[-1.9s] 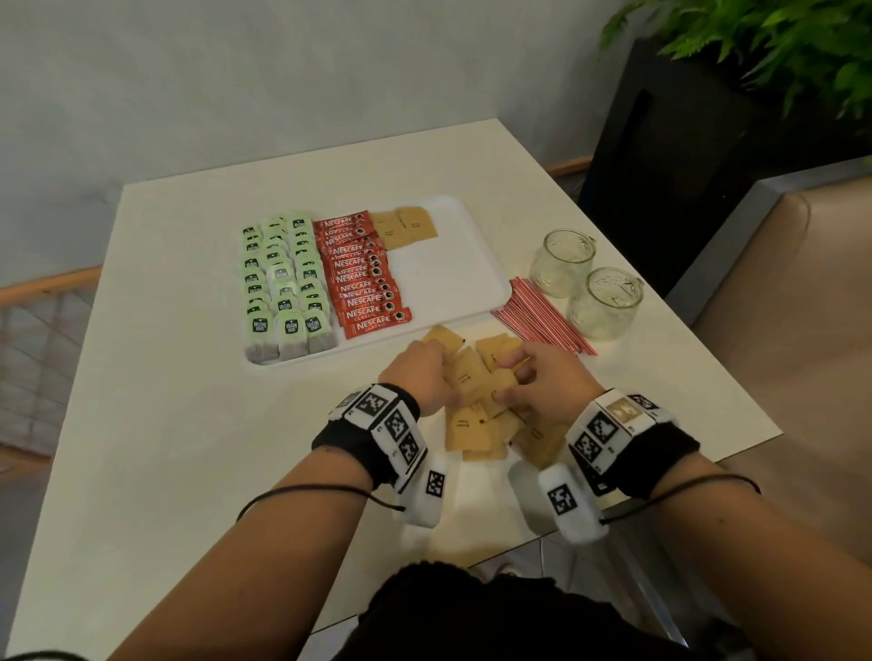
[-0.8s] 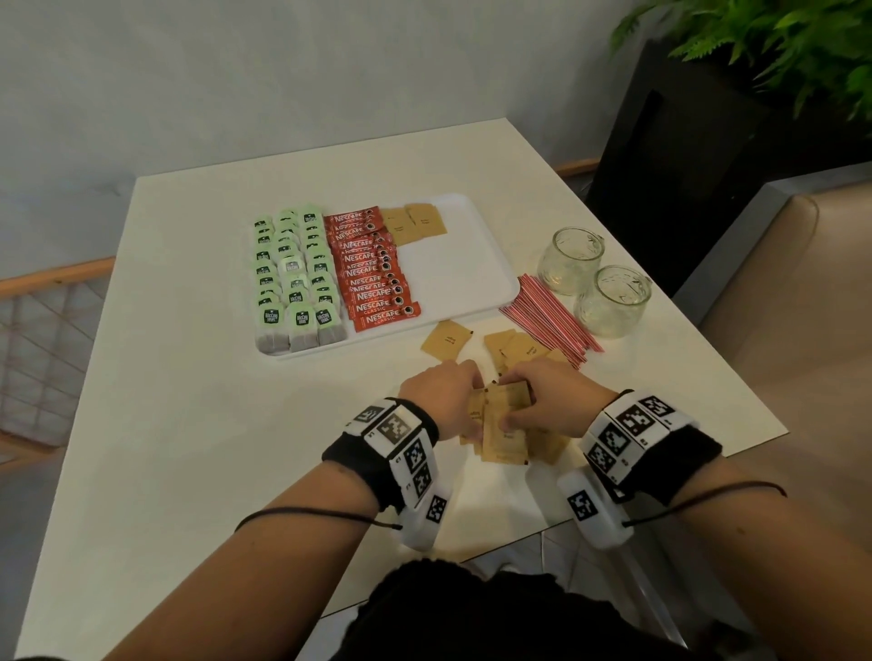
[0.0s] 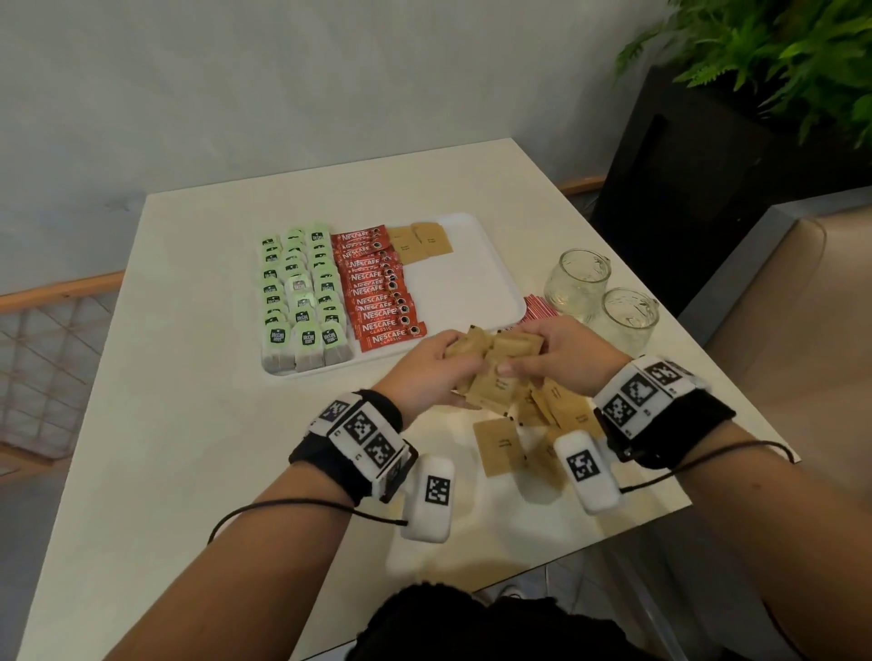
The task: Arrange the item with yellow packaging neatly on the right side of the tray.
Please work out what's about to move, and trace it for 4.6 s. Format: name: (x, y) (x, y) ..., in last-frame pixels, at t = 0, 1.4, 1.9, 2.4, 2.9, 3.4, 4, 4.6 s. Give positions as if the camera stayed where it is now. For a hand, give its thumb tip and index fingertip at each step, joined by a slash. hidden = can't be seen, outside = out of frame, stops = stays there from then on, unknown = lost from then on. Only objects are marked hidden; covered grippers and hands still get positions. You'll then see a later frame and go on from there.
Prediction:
bunch of yellow sugar packets: (490, 365) (385, 241) (343, 229) (333, 239) (367, 237) (371, 241) (351, 243) (368, 252)
left hand: (490, 369)/(489, 350) (402, 240)/(388, 230) (355, 223)/(333, 217) (347, 236)/(336, 227) (381, 233)/(373, 228) (374, 221)/(375, 225) (349, 225)/(351, 227) (367, 232)/(376, 238)
right hand: (498, 370)/(497, 355) (415, 247)/(424, 248) (441, 237)/(447, 232) (420, 253)/(428, 242) (399, 226)/(405, 243) (428, 242)/(431, 244) (453, 254)/(456, 258) (439, 244)/(461, 252)

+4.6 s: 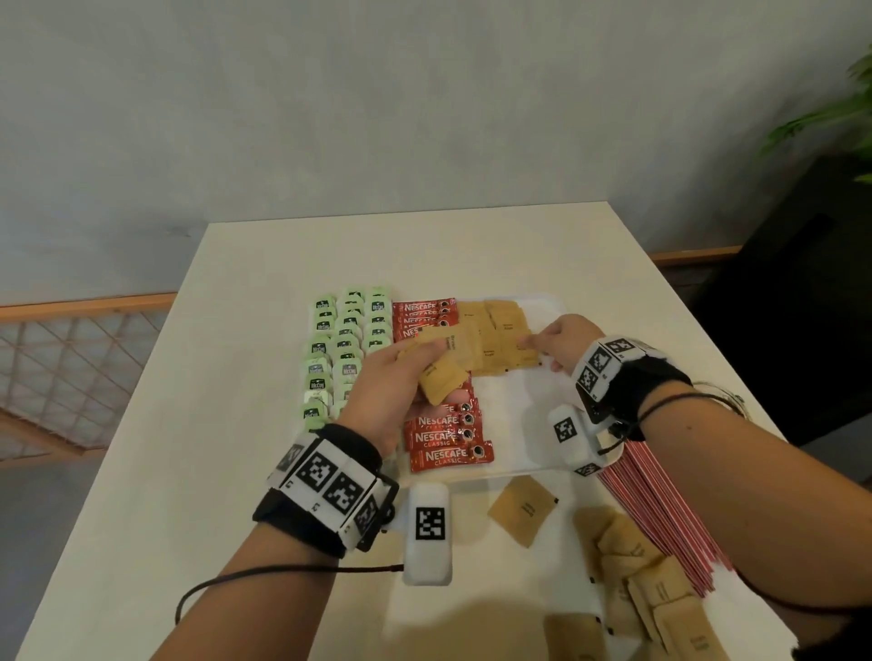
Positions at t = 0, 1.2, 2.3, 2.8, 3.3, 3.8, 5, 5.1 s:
bunch of yellow sugar packets: (440, 363) (483, 396) (413, 356) (471, 338) (537, 340) (522, 363) (536, 386) (536, 386)
left hand: (443, 339)/(452, 344) (506, 382)/(503, 390) (398, 341)/(404, 350) (457, 349)/(454, 349) (485, 329)/(488, 319) (488, 369)/(483, 344) (556, 564)/(539, 514) (565, 580)/(540, 510)
right hand: (520, 337)/(546, 353) (525, 396)/(530, 391) (495, 372)/(512, 376) (497, 356)/(495, 354) (543, 337)/(552, 347) (527, 362)/(540, 349) outside/(660, 588) outside/(662, 595)

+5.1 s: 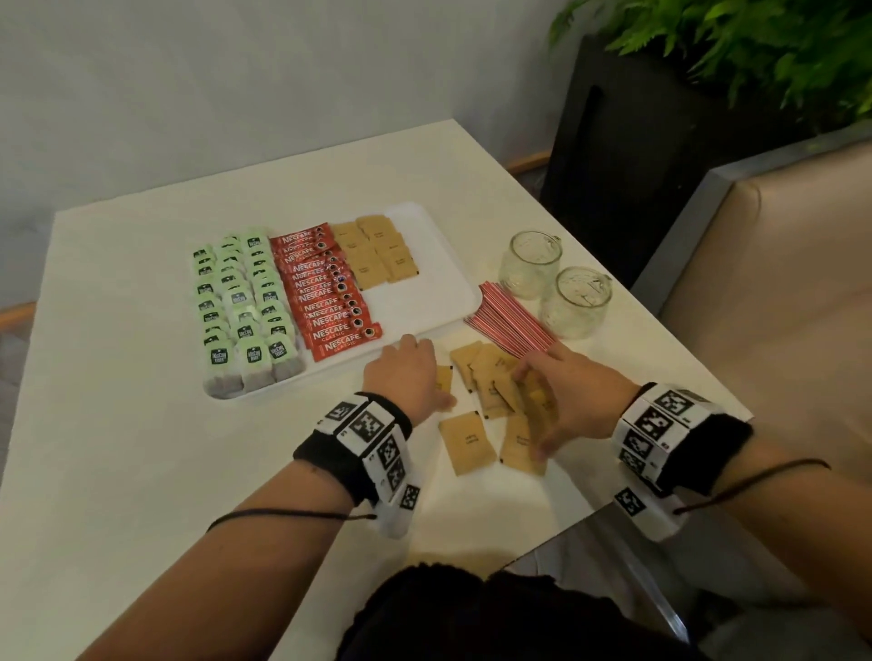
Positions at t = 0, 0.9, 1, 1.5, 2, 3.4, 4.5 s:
bunch of yellow sugar packets: hidden (465, 445) (464, 447) (444, 406) (463, 404) (393, 316) (286, 266)
left hand: (451, 398)/(426, 359) (479, 466)/(464, 404) (481, 466)/(461, 411) (459, 406)/(448, 389) (481, 416)/(472, 383) (394, 306)/(395, 296) (294, 249)/(284, 246)
right hand: (533, 466)/(516, 381) (524, 447)/(526, 399) (521, 445)/(525, 402) (504, 424)/(508, 416) (498, 371)/(485, 346) (402, 284)/(403, 278) (379, 281)/(393, 286)

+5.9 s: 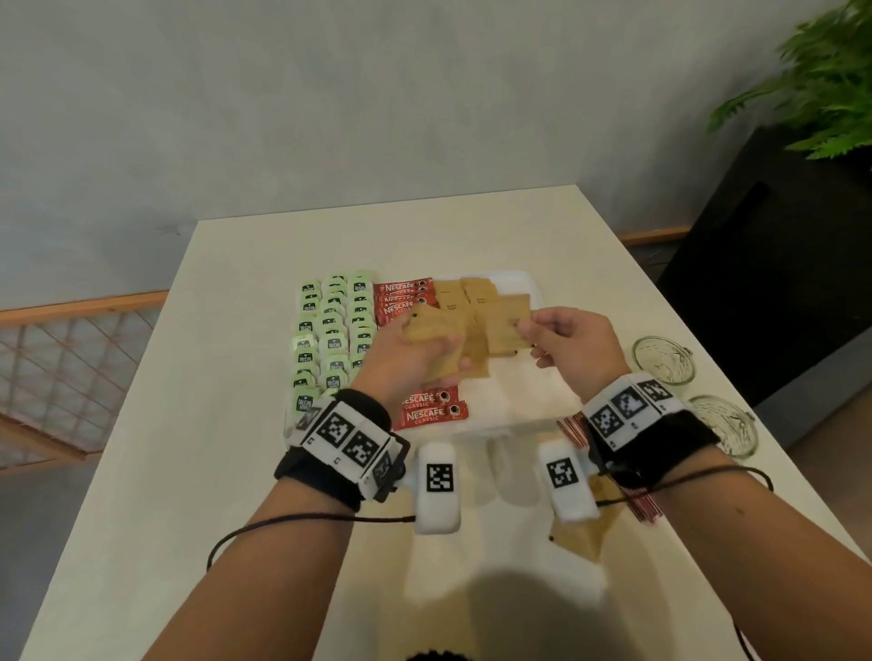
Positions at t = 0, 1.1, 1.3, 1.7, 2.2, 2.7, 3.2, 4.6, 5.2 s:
bunch of yellow sugar packets: (436, 335) (448, 373) (453, 388) (443, 380) (465, 372) (408, 349) (403, 357) (422, 339) (478, 330)
left hand: (459, 337)/(447, 314) (456, 355)/(468, 347) (467, 376)/(475, 359) (457, 358)/(467, 361) (490, 364)/(481, 341) (408, 344)/(413, 335) (395, 337)/(406, 327) (404, 331)/(407, 330) (488, 308)/(472, 314)
right hand: (522, 324)/(523, 322) (477, 343)/(485, 355) (498, 339)/(506, 352) (508, 356)/(511, 370) (493, 356)/(500, 366) (506, 378)/(513, 383) (480, 369)/(498, 378) (518, 362)/(527, 375) (486, 322)/(487, 324)

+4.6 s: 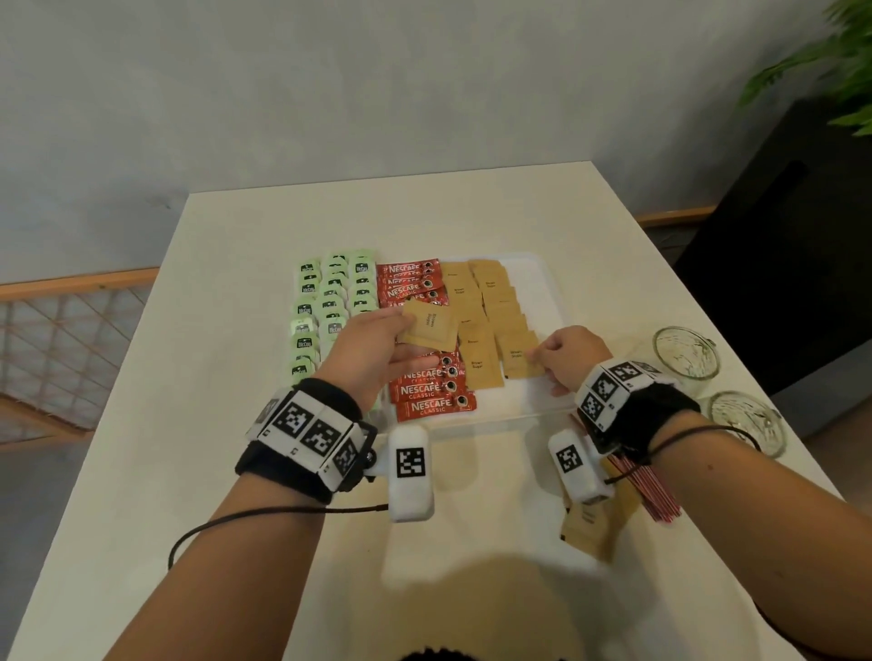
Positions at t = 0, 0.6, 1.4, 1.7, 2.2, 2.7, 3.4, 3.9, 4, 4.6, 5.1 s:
bunch of yellow sugar packets: (429, 326) (490, 318) (486, 369) (520, 356) hidden hidden hidden hidden hidden hidden hidden
small stack of yellow sugar packets: (597, 519) (597, 519) (597, 519) (597, 519) (597, 519) (606, 524) (613, 451) (531, 457) (511, 442) (495, 389) (487, 370)
yellow sugar packet: hidden hidden hidden hidden hidden hidden (626, 521) (608, 505) (604, 509) (556, 397) (526, 368)
left hand: (411, 317)/(413, 316) (503, 295)/(484, 301) (476, 370)/(467, 344) (490, 386)/(488, 368) (547, 461)/(556, 443) (561, 464)/(557, 474) (609, 404)/(589, 409) (533, 432)/(539, 436) (511, 419)/(518, 417) (496, 371)/(503, 378) (487, 355)/(497, 363)
right hand: (529, 351)/(539, 364) (500, 309)/(500, 311) (488, 367)/(494, 368) (504, 354)/(509, 343) (608, 480)/(607, 456) (585, 545)/(608, 499) (608, 445)/(606, 432) (597, 511)/(605, 466) (595, 509)/(603, 464) (556, 379)/(567, 387) (531, 361)/(545, 347)

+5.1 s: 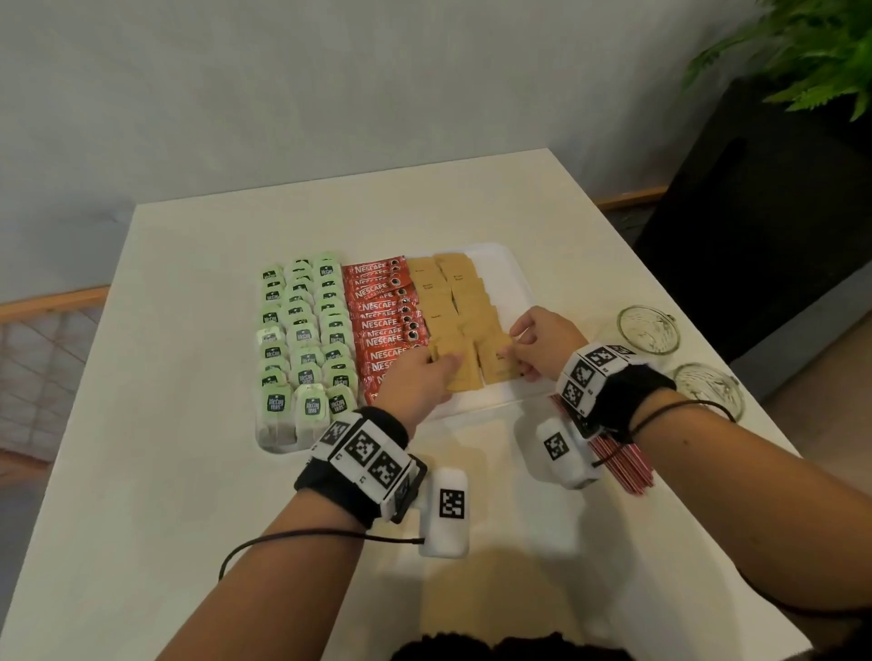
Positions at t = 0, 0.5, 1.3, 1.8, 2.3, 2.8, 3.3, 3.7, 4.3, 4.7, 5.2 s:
small stack of yellow sugar packets: (459, 364) (476, 365) (422, 337) (427, 342) (460, 350) (469, 385) stops
left hand: (459, 349)/(469, 356) (461, 338)/(478, 350) (412, 313)/(424, 318) (408, 324)/(421, 332) (453, 317)/(450, 345) (423, 357)/(420, 340) (423, 396)/(412, 363) (467, 384)/(450, 324) (457, 359)/(447, 314) (421, 342)/(423, 297) (411, 343)/(419, 299)
right hand: (503, 350)/(515, 336) (485, 343)/(489, 346) (518, 342)/(527, 352) (508, 366)/(527, 371) (468, 341)/(474, 346) (478, 378)/(493, 385) (510, 368)/(527, 351) (499, 377)/(514, 352) (517, 315)/(505, 316) (500, 300)/(495, 311) (487, 276)/(483, 273)

